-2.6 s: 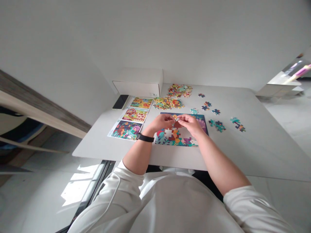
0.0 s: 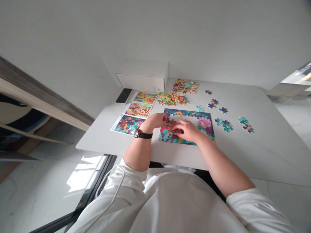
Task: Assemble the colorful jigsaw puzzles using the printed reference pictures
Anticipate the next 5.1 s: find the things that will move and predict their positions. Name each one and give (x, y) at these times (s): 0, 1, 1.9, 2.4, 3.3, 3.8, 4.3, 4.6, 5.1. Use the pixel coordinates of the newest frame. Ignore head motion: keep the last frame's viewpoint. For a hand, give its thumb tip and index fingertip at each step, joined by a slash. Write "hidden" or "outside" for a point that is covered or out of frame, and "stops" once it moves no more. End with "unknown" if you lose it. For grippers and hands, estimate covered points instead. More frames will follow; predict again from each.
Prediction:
left hand: (169, 126)/(165, 122) (168, 128)/(166, 123) (169, 130)/(167, 123) (171, 114)/(167, 117) (176, 111)/(176, 113) (175, 110)/(175, 106) stops
right hand: (175, 133)/(172, 132) (174, 134)/(171, 133) (174, 139)/(169, 135) (180, 126)/(176, 122) (241, 116)/(238, 112) (220, 122)/(218, 119) (223, 125)/(223, 120) (220, 124)/(217, 118) (223, 125)/(222, 121)

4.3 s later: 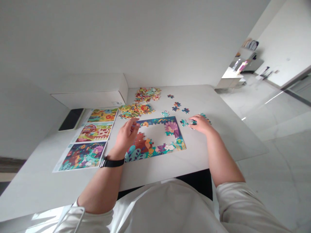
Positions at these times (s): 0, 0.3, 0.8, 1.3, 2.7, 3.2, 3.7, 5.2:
pale turquoise puzzle piece: (165, 113) (165, 113) (165, 113) (165, 113) (165, 113) (164, 113) (168, 108) (159, 134)
left hand: (138, 125)/(138, 121) (139, 125)/(139, 121) (139, 125)/(139, 120) (140, 125)/(140, 121) (141, 126)/(142, 122) (139, 125)/(141, 122) (139, 126)/(141, 122) (155, 133)/(155, 133)
right hand: (189, 125)/(188, 120) (186, 124)/(183, 120) (189, 124)/(188, 121) (195, 117)/(191, 115) (183, 117)/(181, 115) (165, 117)/(161, 113) (165, 110)/(168, 107) (160, 135)/(161, 131)

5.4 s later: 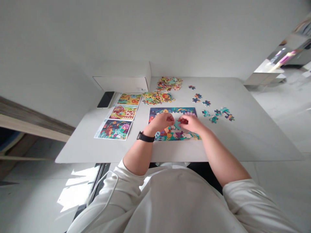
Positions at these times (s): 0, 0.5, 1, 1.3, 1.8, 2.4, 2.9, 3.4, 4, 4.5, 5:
pale turquoise puzzle piece: (177, 124) (176, 126) (181, 126) stops
teal puzzle piece with white tip: (214, 120) (214, 120) (214, 120) (214, 120) (214, 120) (214, 120) (214, 120) (214, 120) (214, 120) (214, 117) (180, 107)
left hand: (173, 123)/(173, 123) (172, 126)/(172, 126) (176, 125)/(177, 125) (177, 125)/(179, 125) (177, 126)/(178, 126) (177, 126)/(178, 126) (177, 129)/(177, 127) (175, 115)/(176, 114) (170, 104)/(171, 106) (171, 104)/(171, 106) (177, 111)/(172, 110)
right hand: (178, 125)/(178, 123) (179, 127)/(177, 125) (183, 126)/(182, 125) (185, 127)/(184, 125) (184, 127)/(183, 126) (184, 128)/(182, 126) (184, 130)/(182, 127) (197, 118)/(194, 115) (212, 123)/(214, 117) (213, 118)/(215, 117) (182, 108)/(185, 108)

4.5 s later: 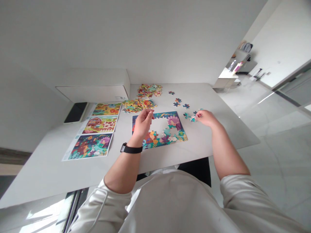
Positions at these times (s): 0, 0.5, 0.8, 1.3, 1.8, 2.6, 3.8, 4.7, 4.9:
teal puzzle piece with white tip: (193, 118) (162, 113) (160, 116) (159, 118) (160, 119) (159, 125) (159, 134) stops
left hand: (153, 111)/(154, 113) (160, 117)/(155, 116) (159, 116)/(154, 116) (157, 115)/(154, 117) (159, 116)/(154, 119) (159, 122)/(156, 123) (155, 132)/(156, 132) (158, 138)/(155, 132) (157, 138)/(155, 132)
right hand: (194, 119)/(195, 118) (164, 114)/(167, 113) (162, 121)/(162, 119) (163, 118)/(162, 117) (162, 121)/(163, 119) (161, 126)/(162, 124) (162, 133)/(162, 131) (163, 137)/(161, 132) (162, 137)/(161, 131)

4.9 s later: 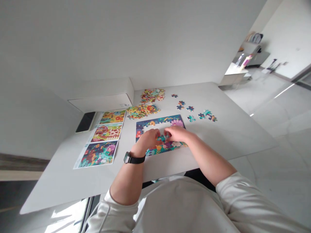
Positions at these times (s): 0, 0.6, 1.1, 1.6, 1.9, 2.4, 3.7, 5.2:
navy and orange puzzle piece: (213, 118) (213, 118) (213, 118) (213, 118) (208, 115) (160, 122) (160, 121) (158, 124)
left hand: (162, 143)/(159, 137) (159, 131)/(157, 131) (162, 125)/(162, 126) (159, 123)/(160, 124) (158, 122)/(159, 123) (155, 120)/(155, 119) (159, 123)/(156, 121) (156, 129)/(158, 125)
right hand: (166, 142)/(165, 136) (164, 133)/(162, 130) (205, 112)/(201, 112) (213, 122)/(213, 120) (208, 116)/(208, 115) (163, 121)/(164, 121) (164, 124)/(162, 118) (162, 126)/(159, 125)

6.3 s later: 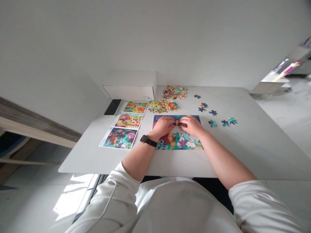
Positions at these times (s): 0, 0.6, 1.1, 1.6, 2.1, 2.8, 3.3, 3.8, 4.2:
turquoise patterned puzzle piece: (213, 124) (213, 124) (213, 124) (213, 124) (213, 122) (211, 112) (188, 119) stops
left hand: (174, 126)/(177, 125) (175, 126)/(177, 124) (176, 129)/(179, 125) (175, 131)/(178, 125) (173, 125)/(175, 121) (168, 113)/(169, 110) (183, 120)/(180, 119) (182, 119)/(178, 121) (182, 120)/(179, 122)
right hand: (180, 126)/(176, 125) (180, 125)/(176, 125) (183, 122)/(179, 119) (232, 110)/(231, 109) (210, 125)/(210, 120) (210, 111)/(211, 108) (190, 118)/(191, 118) (188, 119)/(188, 120) (187, 121)/(186, 120)

